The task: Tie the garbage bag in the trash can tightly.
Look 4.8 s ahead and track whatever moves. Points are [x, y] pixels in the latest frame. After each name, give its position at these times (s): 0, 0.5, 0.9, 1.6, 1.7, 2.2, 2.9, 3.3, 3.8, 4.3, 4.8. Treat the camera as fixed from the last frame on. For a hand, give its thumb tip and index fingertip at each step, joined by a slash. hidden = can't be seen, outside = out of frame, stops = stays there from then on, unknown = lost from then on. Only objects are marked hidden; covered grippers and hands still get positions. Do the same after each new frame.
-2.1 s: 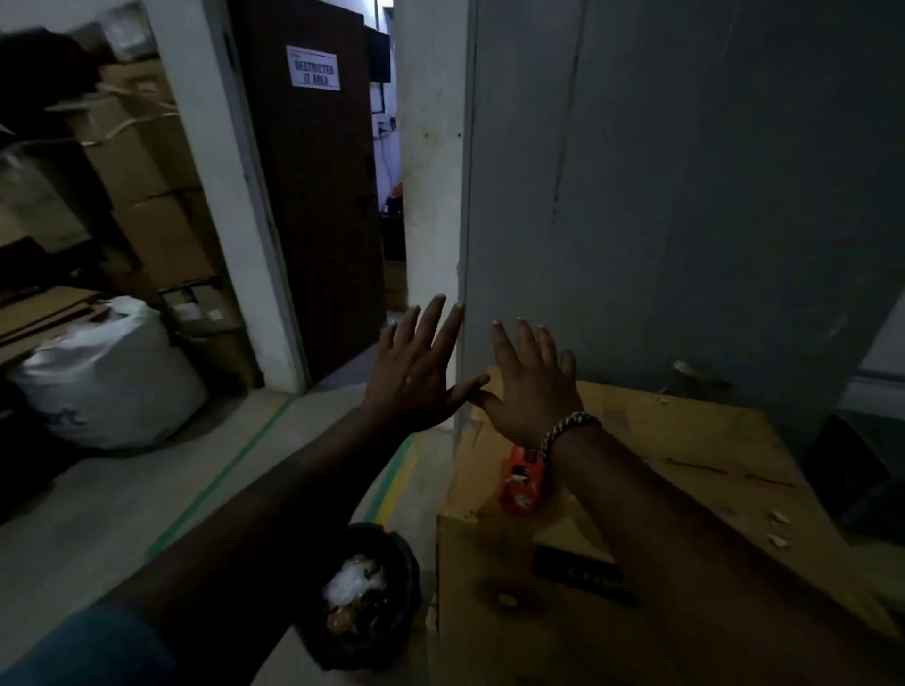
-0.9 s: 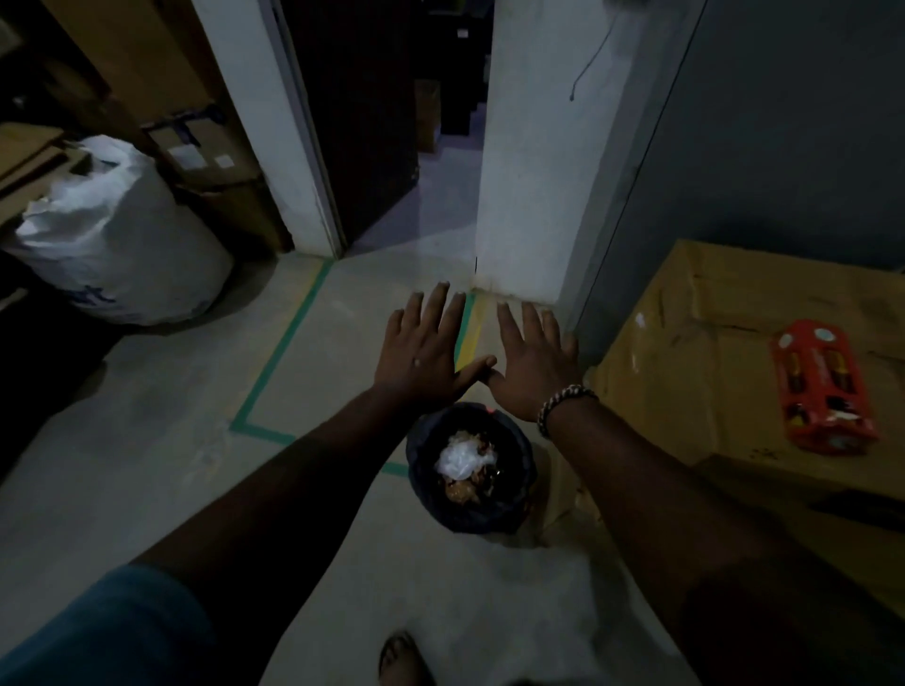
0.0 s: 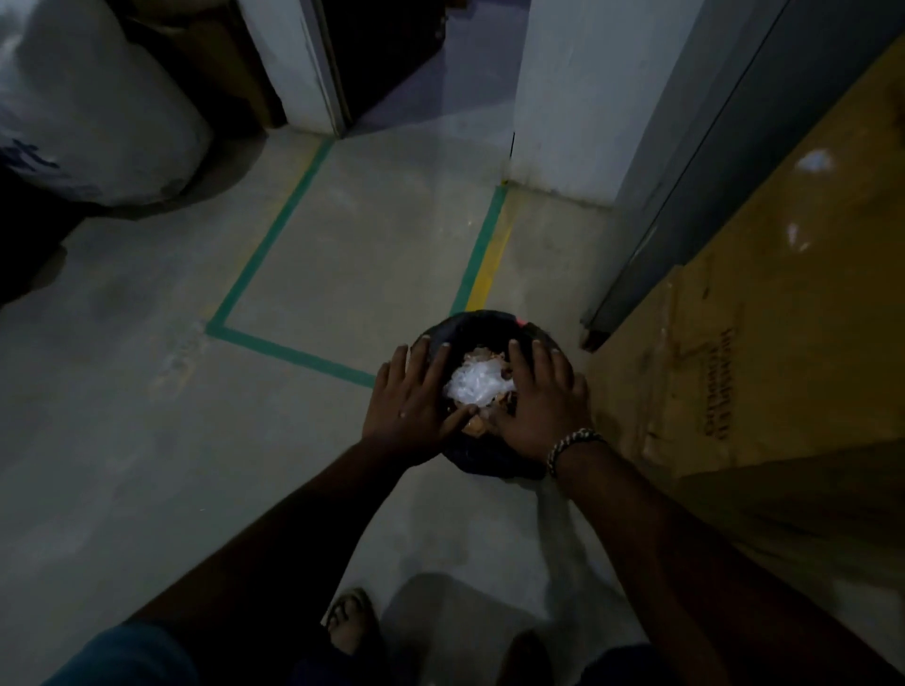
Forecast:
left hand: [471, 407]/[441, 351] [450, 450]/[453, 426] [470, 430]/[469, 413] [461, 444]/[456, 435] [454, 440]/[452, 429] [469, 433]/[468, 431] [474, 450]/[484, 436] [466, 450]/[472, 439] [449, 420]/[453, 402] [449, 423]/[456, 413] [454, 415]/[458, 402]
right hand: [482, 407]/[513, 345] [462, 459]/[477, 409] [481, 454]/[484, 418] [472, 436]/[479, 416] [469, 434]/[476, 416] [470, 441]/[474, 423] [486, 444]/[478, 428] [490, 446]/[484, 436] [485, 438]/[478, 425] [492, 427]/[480, 416] [508, 422]/[498, 418]

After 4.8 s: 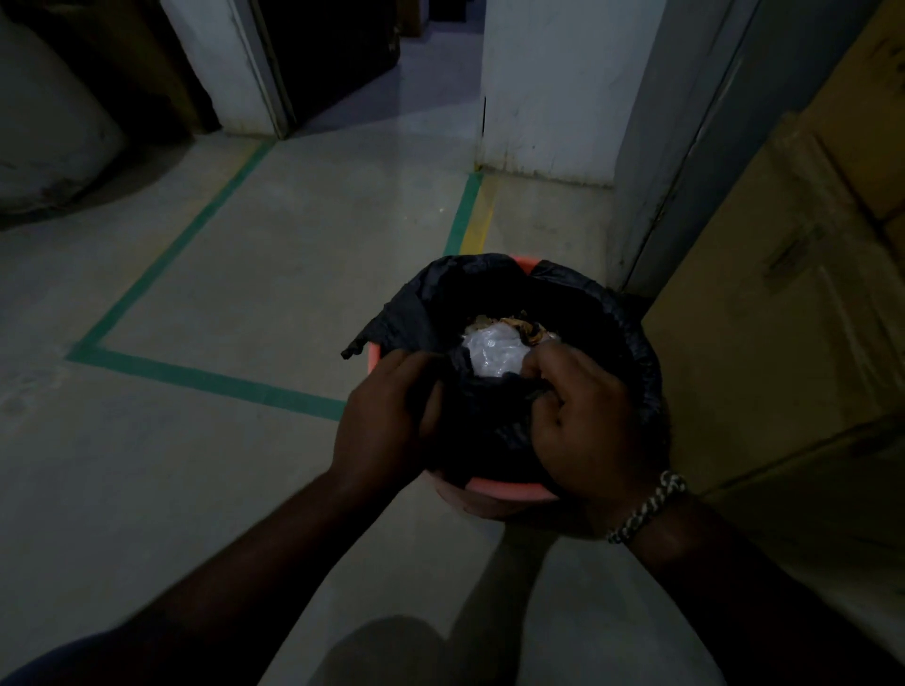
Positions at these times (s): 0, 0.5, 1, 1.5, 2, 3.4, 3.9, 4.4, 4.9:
black garbage bag: [515, 368] [511, 365] [508, 369] [513, 362] [513, 367] [534, 373] [519, 394] [532, 396] [513, 393]
left hand: [439, 392]/[445, 368] [443, 390]/[435, 372] [365, 369]/[390, 324] [458, 417]/[478, 375] [430, 402]/[443, 359] [485, 438]/[496, 375] [464, 396]/[486, 367] [472, 354]/[465, 323] [482, 309]/[478, 285]
right hand: [554, 388]/[531, 382] [503, 398]/[509, 363] [530, 399]/[491, 375] [497, 421]/[482, 380] [485, 455]/[487, 438] [479, 428]/[462, 402] [538, 371]/[498, 348] [491, 346]/[466, 333] [492, 318]/[493, 321]

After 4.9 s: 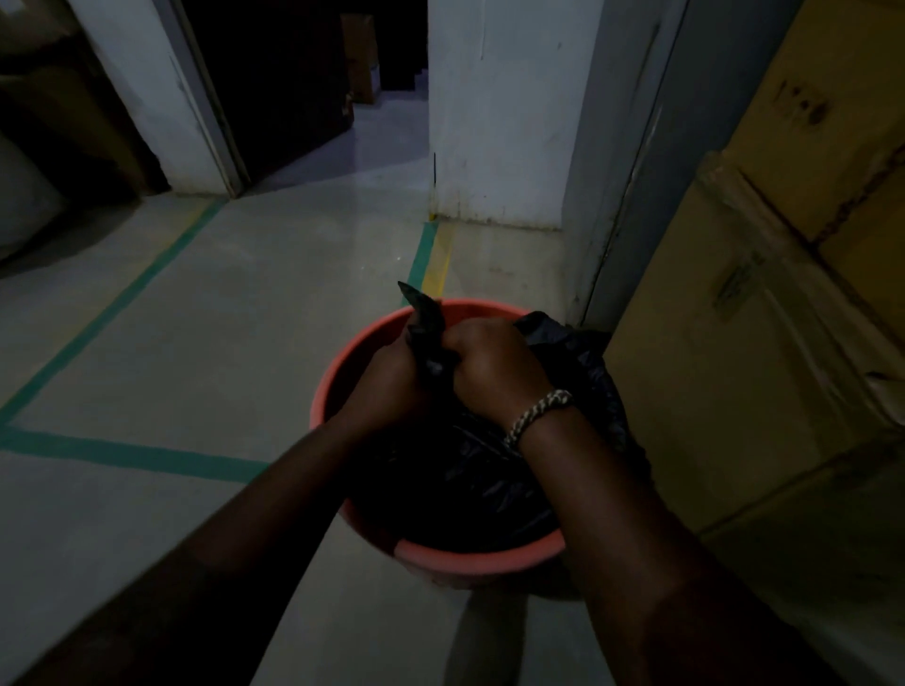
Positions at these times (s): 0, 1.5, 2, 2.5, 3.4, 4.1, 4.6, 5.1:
black garbage bag: [474, 446] [485, 432] [464, 435] [465, 437] [442, 433] [446, 435] [461, 443] [480, 441]
left hand: [433, 356]/[428, 331] [472, 340]/[483, 327] [432, 324]/[430, 307] [462, 347]/[476, 327] [377, 238]/[434, 268] [464, 280]/[457, 288] [482, 277]/[469, 269] [525, 452]/[496, 393]
right hand: [444, 365]/[445, 368] [531, 315]/[521, 312] [488, 383]/[488, 343] [485, 277]/[493, 263] [446, 364]/[464, 355] [451, 355]/[456, 336] [461, 347]/[456, 367] [473, 327]/[465, 333]

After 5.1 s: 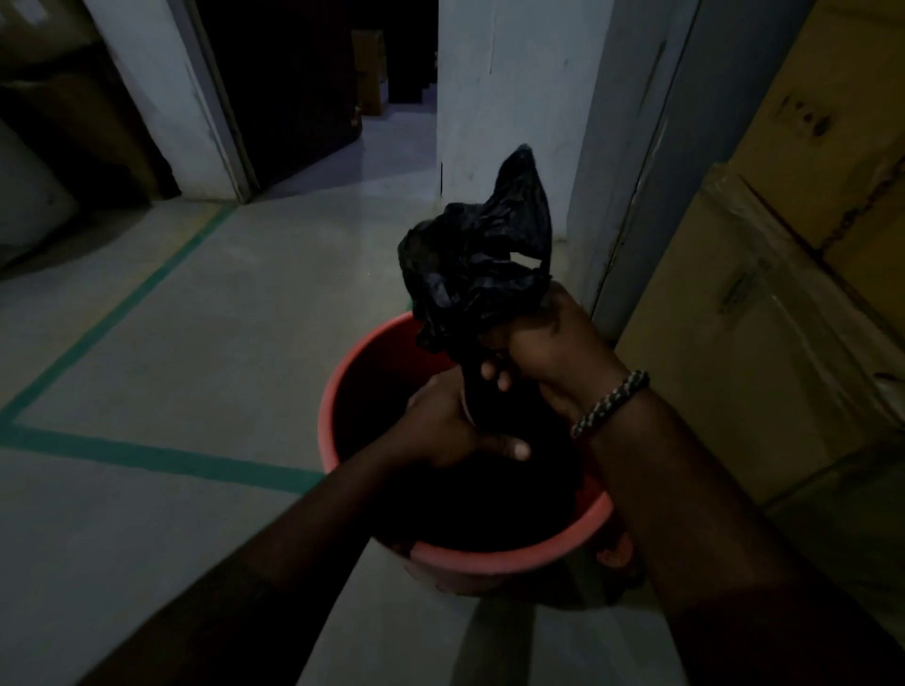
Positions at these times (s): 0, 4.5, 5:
black garbage bag: [488, 438] [444, 485] [441, 464]
right hand: [483, 326]/[475, 332] [366, 394]/[361, 373] [408, 347]/[409, 321]

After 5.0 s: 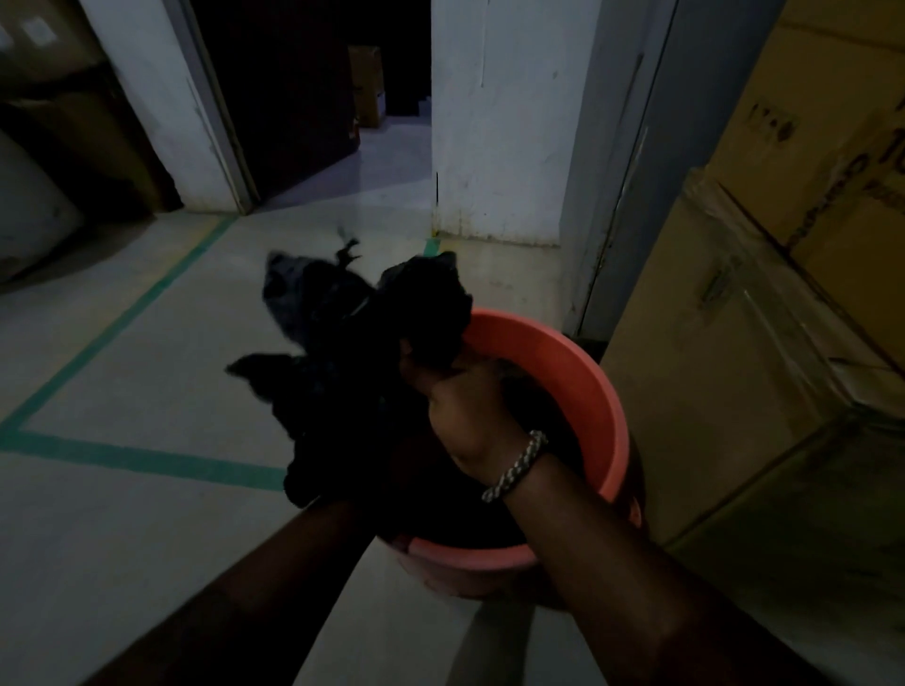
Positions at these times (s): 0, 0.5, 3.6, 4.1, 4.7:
black garbage bag: [431, 453] [482, 423] [488, 477] [481, 461] [467, 464]
right hand: [399, 343]/[400, 318] [504, 262]/[477, 274] [490, 393]/[483, 402] [498, 373]/[517, 381] [507, 366]/[482, 331]

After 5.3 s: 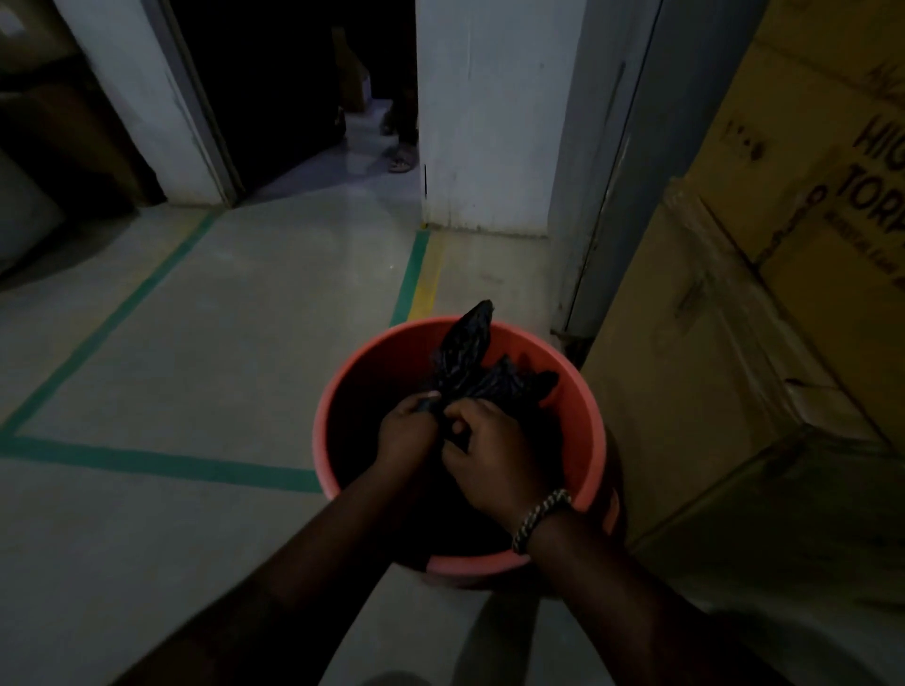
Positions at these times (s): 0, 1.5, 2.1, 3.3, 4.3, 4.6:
black garbage bag: [452, 467] [463, 476] [461, 479] [463, 481] stops
left hand: [431, 406]/[440, 399] [469, 419]/[481, 418] [452, 418]/[460, 429] [457, 411]/[462, 423] [453, 424]/[457, 416] [458, 433]/[484, 404]
right hand: [447, 440]/[438, 418] [490, 413]/[485, 409] [471, 420]/[467, 418] [466, 422]/[469, 426] [464, 427]/[484, 444] [475, 415]/[487, 435]

